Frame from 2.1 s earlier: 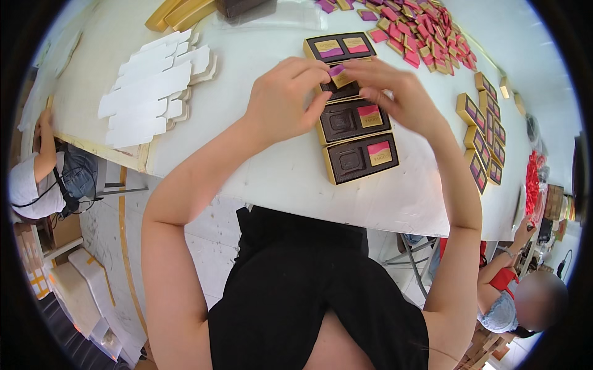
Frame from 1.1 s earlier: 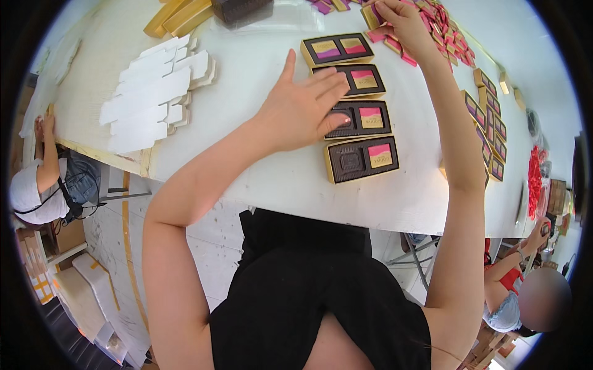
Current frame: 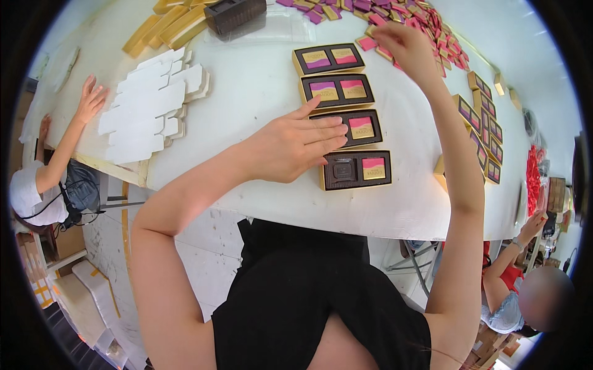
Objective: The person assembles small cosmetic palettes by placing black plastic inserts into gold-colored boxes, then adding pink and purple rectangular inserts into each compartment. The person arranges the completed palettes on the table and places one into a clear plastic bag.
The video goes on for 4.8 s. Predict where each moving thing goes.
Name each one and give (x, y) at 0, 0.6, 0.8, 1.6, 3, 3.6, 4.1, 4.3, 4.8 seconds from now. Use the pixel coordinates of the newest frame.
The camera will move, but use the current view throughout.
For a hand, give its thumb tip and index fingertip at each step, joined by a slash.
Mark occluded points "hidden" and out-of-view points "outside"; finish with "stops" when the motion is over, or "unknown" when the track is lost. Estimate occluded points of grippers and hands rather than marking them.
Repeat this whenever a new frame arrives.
gold box with black insert: (329, 59) (329, 59) (329, 59) (352, 83) (470, 101) stops
gold box with black insert: (337, 91) (337, 91) (337, 91) (366, 114) (475, 124) stops
gold box with black insert: (347, 129) (347, 129) (347, 129) (371, 145) (479, 146) stops
gold box with black insert: (357, 170) (357, 170) (357, 170) (374, 178) (481, 168) stops
purple and gold square: (323, 92) (323, 92) (323, 92) (345, 112) hidden hidden hidden hidden hidden
purple and gold square: hidden (337, 131) (341, 134) (356, 147) hidden hidden hidden hidden hidden
purple and gold square: (373, 31) (366, 130) (345, 170) (360, 185) (483, 171) stops
stack of flat white cartons: (150, 106) (150, 106) (150, 106) (150, 106) (150, 106) (150, 106) (145, 108) (144, 103) (118, 108)
left hand: (318, 166)/(343, 141) (319, 192)/(349, 120) (323, 197)/(354, 121) (337, 156)/(368, 119) (160, 53)/(147, 31) (179, 24)/(170, 2) (186, 115)/(175, 70) (209, 106)/(210, 71) (152, 81)/(155, 72)
right hand: (373, 38)/(371, 33) (380, 139)/(365, 120) (363, 188)/(352, 172) (367, 201)/(369, 172) (452, 193)/(464, 181) (420, 189)/(420, 176) (417, 189)/(413, 178) (415, 191)/(412, 181) (402, 192)/(405, 182)

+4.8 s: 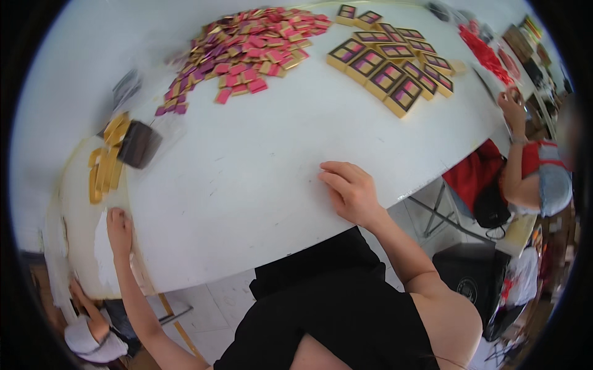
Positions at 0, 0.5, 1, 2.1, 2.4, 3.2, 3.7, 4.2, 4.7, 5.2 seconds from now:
gold box with black insert: (403, 96) (403, 96) (403, 96) (403, 96) (403, 96) (403, 96) (403, 96) (403, 96) (403, 96) (387, 124)
purple and gold square: (401, 98) (401, 98) (401, 98) (401, 98) (401, 98) (401, 98) (401, 98) (401, 98) (401, 98) (387, 127)
clear plastic sleeve: (167, 141) (167, 141) (165, 143) (300, 188) (278, 175) (325, 198) (304, 226) (298, 225) (315, 217) (262, 180)
left hand: (124, 219)/(121, 213) (119, 226)/(99, 220) (166, 138)/(164, 137) (303, 232)/(316, 189) (278, 216)/(313, 173) (331, 228)/(309, 180) (306, 232)/(301, 191) (301, 216)/(281, 161) (328, 222)/(247, 167) (299, 221)/(285, 172)
right hand: (333, 184)/(325, 177) (395, 133)/(390, 119) (375, 138)/(366, 130) (322, 206)/(321, 194) (320, 213)/(308, 138) (357, 239)/(367, 160) (333, 201)/(306, 185) (323, 203)/(292, 178) (306, 175)/(290, 172) (389, 140)/(398, 102)

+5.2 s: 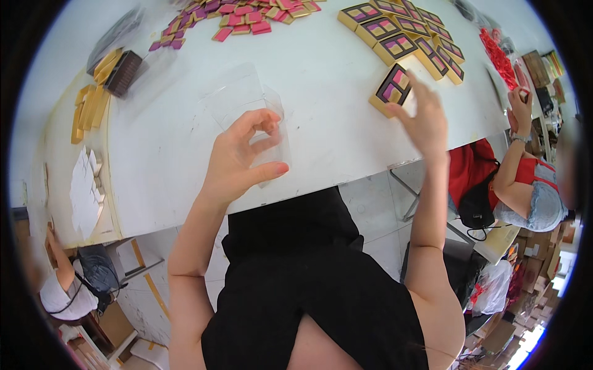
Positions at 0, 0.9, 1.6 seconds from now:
gold box with black insert: (392, 91) (311, 99) (294, 106)
purple and gold square: (392, 93) (283, 103) (262, 111)
clear plastic sleeve: (248, 116) (277, 118) (282, 110)
left hand: (282, 166)/(275, 112) (280, 142)/(258, 100) (285, 134)/(258, 97)
right hand: (391, 107)/(408, 70) (346, 122)/(320, 69) (346, 104)/(304, 59)

